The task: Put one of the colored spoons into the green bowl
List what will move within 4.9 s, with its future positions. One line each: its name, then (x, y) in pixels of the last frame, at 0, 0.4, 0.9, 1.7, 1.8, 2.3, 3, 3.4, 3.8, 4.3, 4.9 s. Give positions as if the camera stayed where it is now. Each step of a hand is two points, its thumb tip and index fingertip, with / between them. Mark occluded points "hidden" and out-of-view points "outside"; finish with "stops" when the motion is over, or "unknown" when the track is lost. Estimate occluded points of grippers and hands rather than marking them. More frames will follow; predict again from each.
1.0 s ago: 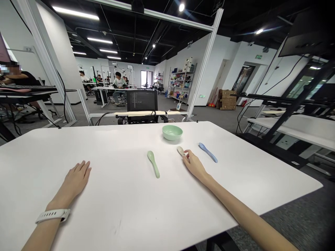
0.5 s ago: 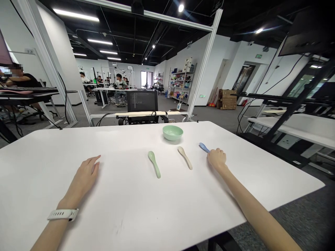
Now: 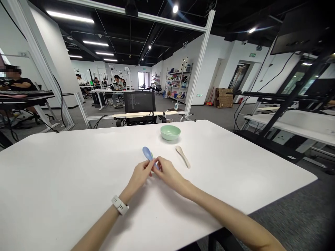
blue spoon: (151, 159) (138, 162) (153, 162) stops
green spoon: (152, 155) (151, 160) (182, 145) (202, 149) (202, 149) (203, 148) (203, 148) (203, 148) (204, 148) stops
left hand: (155, 158)/(154, 170) (141, 153)/(138, 167) (151, 156)/(151, 164) (152, 157)/(153, 165) (152, 157)/(153, 165) (152, 158)/(152, 166) (152, 158)/(153, 167) (152, 157)/(153, 166) (152, 157)/(153, 166) (151, 154)/(151, 165) (86, 168)/(88, 165)
right hand: (152, 166)/(153, 166) (149, 164)/(148, 156) (183, 149)/(180, 143) (202, 152)/(201, 149) (203, 151)/(202, 150) (205, 150)/(203, 150) (205, 150)/(204, 150) (205, 151)/(204, 150) (205, 150)/(204, 150) (205, 149)/(205, 148) (188, 149)/(182, 145)

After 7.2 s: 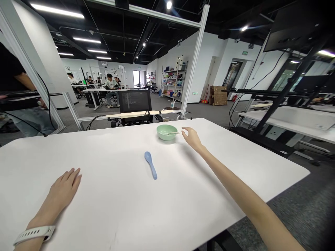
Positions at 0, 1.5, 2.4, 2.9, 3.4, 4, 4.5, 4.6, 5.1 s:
green spoon: (202, 150) (202, 150) (202, 150) (195, 148) (179, 154) (179, 154) (182, 156) stops
beige spoon: (172, 133) (171, 132) (194, 131) (199, 145) (182, 151) (181, 153) (198, 146) stops
right hand: (183, 131)/(180, 128) (175, 132)/(173, 132) (193, 137)/(195, 137) (198, 152)/(200, 155) (182, 159)/(185, 161) (180, 157)/(185, 158) (199, 146)/(201, 149) (200, 146)/(203, 150) (197, 145)/(201, 151)

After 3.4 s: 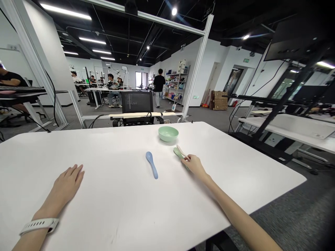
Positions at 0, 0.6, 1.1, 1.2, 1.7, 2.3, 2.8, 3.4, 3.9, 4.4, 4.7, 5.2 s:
beige spoon: (183, 153) (182, 154) (198, 148) (199, 149) (198, 149) (199, 149) (199, 149) (199, 149) (199, 150) (199, 149) (200, 150) (201, 152)
right hand: (182, 160)/(185, 163) (181, 158)/(185, 159) (200, 149)/(201, 152) (200, 148)/(203, 152) (197, 148)/(201, 153) (198, 147)/(201, 152) (198, 148)/(200, 152) (198, 147)/(200, 152) (198, 147)/(201, 152) (202, 147)/(204, 149) (189, 148)/(186, 145) (184, 153)/(180, 151)

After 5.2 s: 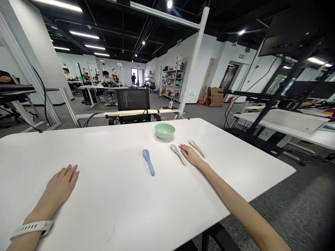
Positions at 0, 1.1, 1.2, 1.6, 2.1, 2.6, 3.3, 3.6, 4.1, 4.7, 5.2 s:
green spoon: (178, 154) (178, 154) (178, 154) (178, 154) (178, 154) (178, 154) (178, 154) (178, 154) (178, 154) (176, 151) (144, 158)
beige spoon: (197, 149) (193, 141) (189, 135) (168, 129) (167, 131) (168, 133) (168, 133) (169, 133) (166, 132) (178, 143) (145, 149)
left hand: (76, 173)/(74, 167) (76, 174)/(74, 167) (76, 173)/(74, 166) (77, 173)/(75, 167) (77, 173)/(76, 167) (77, 173)/(76, 167) (77, 174)/(75, 167) (77, 174)/(76, 167) (77, 174)/(76, 167) (103, 167)/(104, 166) (150, 153)/(148, 166)
right hand: (181, 150)/(177, 147) (195, 141)/(194, 143) (191, 136)/(189, 137) (170, 129)/(169, 130) (168, 127)/(168, 130) (181, 148)/(177, 144) (181, 148)/(176, 145) (175, 130)/(172, 130) (166, 132)/(166, 130) (178, 154)/(180, 153) (145, 163)/(150, 160)

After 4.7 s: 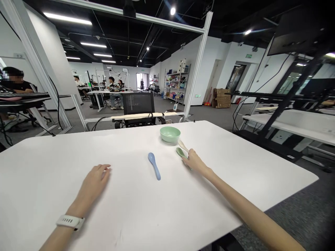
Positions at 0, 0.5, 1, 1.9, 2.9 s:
blue spoon: (154, 166) (154, 160) (154, 162) (184, 156) (184, 157)
green spoon: (182, 155) (150, 161) (147, 168) (158, 167) (159, 167)
beige spoon: (184, 146) (151, 152) (151, 153) (185, 147) (185, 147)
left hand: (110, 170)/(111, 169) (156, 157)/(154, 169) (145, 159)/(145, 168) (154, 159)/(153, 165) (154, 157)/(152, 165)
right hand: (184, 158)/(187, 156) (151, 166)/(156, 164) (155, 166)/(157, 163) (185, 159)/(188, 157) (185, 159)/(189, 157)

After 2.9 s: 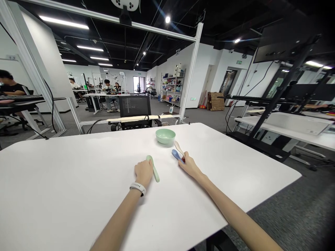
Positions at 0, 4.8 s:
beige spoon: (180, 149) (200, 153)
right hand: (180, 160)/(183, 158) (184, 154)/(179, 153)

